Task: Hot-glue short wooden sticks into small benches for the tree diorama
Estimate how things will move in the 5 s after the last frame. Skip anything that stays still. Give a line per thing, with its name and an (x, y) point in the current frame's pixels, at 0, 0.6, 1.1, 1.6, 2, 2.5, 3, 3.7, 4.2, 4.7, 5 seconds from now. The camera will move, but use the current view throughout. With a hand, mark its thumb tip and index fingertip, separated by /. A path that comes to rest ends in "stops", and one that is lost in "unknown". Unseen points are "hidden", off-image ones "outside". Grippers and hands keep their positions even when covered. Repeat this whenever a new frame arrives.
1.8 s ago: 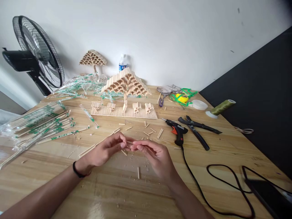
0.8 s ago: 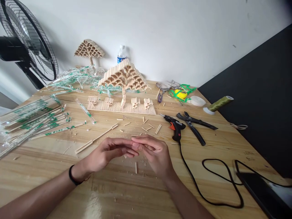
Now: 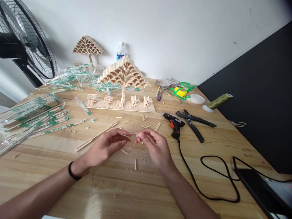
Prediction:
short wooden stick: (124, 151) (124, 148) (128, 144) (129, 145) (132, 147) (133, 150) (129, 139) (127, 141) (122, 142) stops
left hand: (127, 143)/(132, 136) (130, 143)/(129, 144) (127, 141)/(129, 138) (125, 138)/(127, 137) (127, 142)/(128, 131) (130, 148)/(133, 143) (124, 138)/(125, 141) (129, 142)/(130, 144) (122, 130)/(119, 136) (131, 144)/(128, 147) (130, 143)/(128, 145)
right hand: (138, 133)/(138, 137) (137, 135)/(136, 137) (128, 143)/(127, 140) (129, 142)/(130, 144) (131, 141)/(130, 141) (127, 143)/(126, 144) (132, 138)/(130, 134) (128, 142)/(128, 139) (135, 136)/(134, 133) (133, 139)/(131, 135) (132, 140)/(128, 132)

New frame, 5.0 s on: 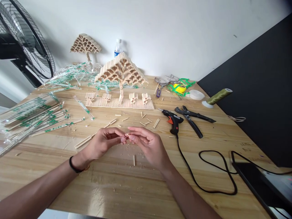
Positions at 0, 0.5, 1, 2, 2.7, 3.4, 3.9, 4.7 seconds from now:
left hand: (128, 139)/(126, 142) (123, 134)/(122, 135) (130, 151)/(129, 158) (127, 144)/(125, 147) (123, 138)/(122, 139) (121, 131)/(122, 129) (126, 145)/(126, 146) (124, 145)/(132, 133)
right hand: (129, 136)/(126, 129) (130, 136)/(129, 134) (131, 140)/(124, 124) (133, 141)/(132, 142) (121, 150)/(119, 148) (127, 142)/(125, 145) (136, 132)/(135, 132) (131, 133)/(130, 134)

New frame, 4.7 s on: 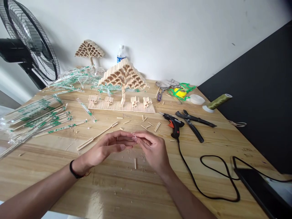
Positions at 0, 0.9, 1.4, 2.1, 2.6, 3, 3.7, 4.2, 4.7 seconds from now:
left hand: (126, 148)/(134, 136) (128, 145)/(131, 141) (128, 148)/(134, 146) (124, 148)/(136, 141) (121, 132)/(121, 137) (105, 114)/(105, 109) (133, 156)/(142, 141) (125, 137)/(127, 138) (126, 145)/(127, 152)
right hand: (133, 136)/(132, 137) (145, 128)/(148, 129) (132, 139)/(130, 136) (136, 139)/(136, 139) (155, 126)/(155, 123) (143, 132)/(141, 132) (128, 141)/(127, 145) (136, 133)/(131, 127) (128, 97)/(132, 90)

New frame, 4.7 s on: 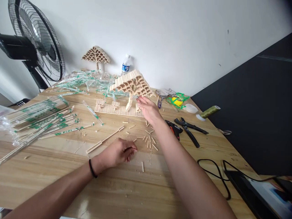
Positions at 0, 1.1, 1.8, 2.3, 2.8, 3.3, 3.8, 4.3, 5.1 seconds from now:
left hand: (135, 148)/(136, 155) (133, 139)/(135, 136) (132, 133)/(134, 132) (135, 140)/(140, 129) (145, 160)/(148, 138) (141, 145)/(138, 150) (135, 137)/(135, 139) (142, 147)/(141, 145) (141, 145)/(143, 139)
right hand: (137, 103)/(140, 97) (138, 104)/(135, 105) (126, 139)/(124, 144) (138, 138)/(132, 136) (148, 138)/(145, 136) (148, 132)/(147, 131) (132, 149)/(129, 147) (144, 136)/(141, 135) (138, 142)/(132, 140)

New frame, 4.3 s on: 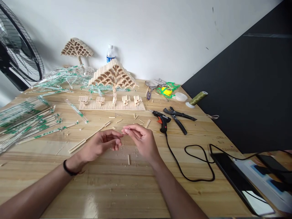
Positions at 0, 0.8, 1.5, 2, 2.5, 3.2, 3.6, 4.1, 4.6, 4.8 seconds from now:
left hand: (122, 141)/(124, 139) (122, 139)/(126, 133) (116, 135)/(117, 138) (115, 133)/(116, 134) (112, 129)/(112, 131) (109, 126)/(111, 128) (112, 128)/(116, 128) (115, 134)/(116, 128) (114, 131)/(115, 131) (113, 129)/(113, 130)
right hand: (125, 130)/(123, 129) (121, 137)/(114, 136) (116, 115)/(117, 114) (113, 105)/(113, 107) (126, 91)/(126, 101) (115, 112)/(120, 119) (124, 126)/(122, 132) (123, 122)/(109, 127) (127, 123)/(110, 127) (129, 122)/(112, 126)

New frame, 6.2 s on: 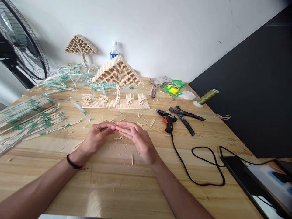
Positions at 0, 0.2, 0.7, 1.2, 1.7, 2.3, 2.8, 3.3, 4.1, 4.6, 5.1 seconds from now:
left hand: (118, 128)/(119, 129) (118, 128)/(120, 129) (122, 151)/(125, 153) (115, 128)/(117, 129) (124, 140)/(122, 143) (124, 157)/(123, 158) (118, 132)/(119, 135) (116, 127)/(119, 128) (124, 136)/(122, 131) (128, 144)/(128, 147) (130, 181)/(129, 183)
right hand: (132, 127)/(119, 124) (134, 124)/(124, 125) (119, 141)/(110, 131) (121, 144)/(120, 151) (125, 135)/(122, 136) (117, 94)/(113, 97) (117, 99)/(118, 112) (137, 116)/(125, 118) (147, 118)/(126, 108) (159, 114)/(136, 103) (144, 120)/(129, 115)

